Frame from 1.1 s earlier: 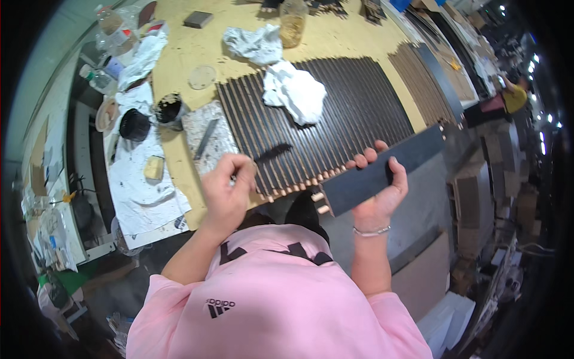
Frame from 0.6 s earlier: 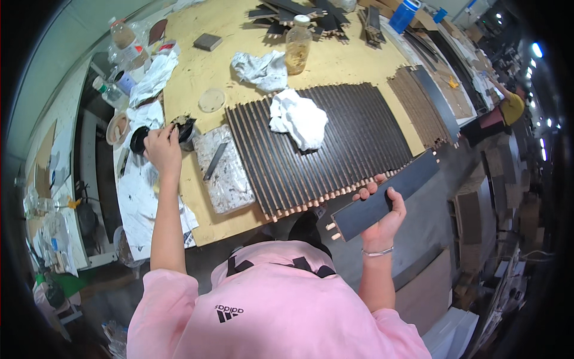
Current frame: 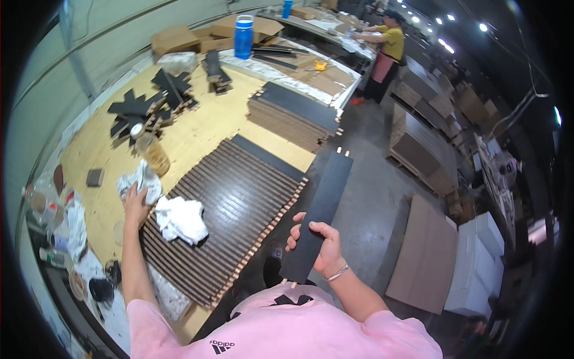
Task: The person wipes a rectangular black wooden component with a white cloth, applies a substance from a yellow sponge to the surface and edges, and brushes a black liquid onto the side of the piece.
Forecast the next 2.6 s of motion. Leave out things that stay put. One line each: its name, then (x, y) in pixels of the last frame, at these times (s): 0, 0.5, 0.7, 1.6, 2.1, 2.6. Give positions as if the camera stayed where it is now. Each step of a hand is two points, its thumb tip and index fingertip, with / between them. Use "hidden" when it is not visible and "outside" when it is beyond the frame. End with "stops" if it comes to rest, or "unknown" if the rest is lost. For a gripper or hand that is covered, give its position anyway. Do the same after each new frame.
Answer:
black rectangular wooden board with dowels: (317, 215) (308, 186) (293, 179) (289, 191) (289, 198) (291, 200)
white cloth with black stains: (141, 182) (133, 173) (221, 199) (232, 215) (171, 219) (171, 219)
left hand: (147, 206)/(143, 189) (129, 204)/(123, 188) (203, 230)/(204, 196) (225, 249)/(233, 238) (228, 247)/(228, 231) (249, 257)/(253, 244)
right hand: (314, 224)/(297, 218) (306, 186)/(293, 181) (289, 176)/(276, 173) (287, 183)/(274, 179) (295, 187)/(277, 180) (288, 197)/(272, 187)

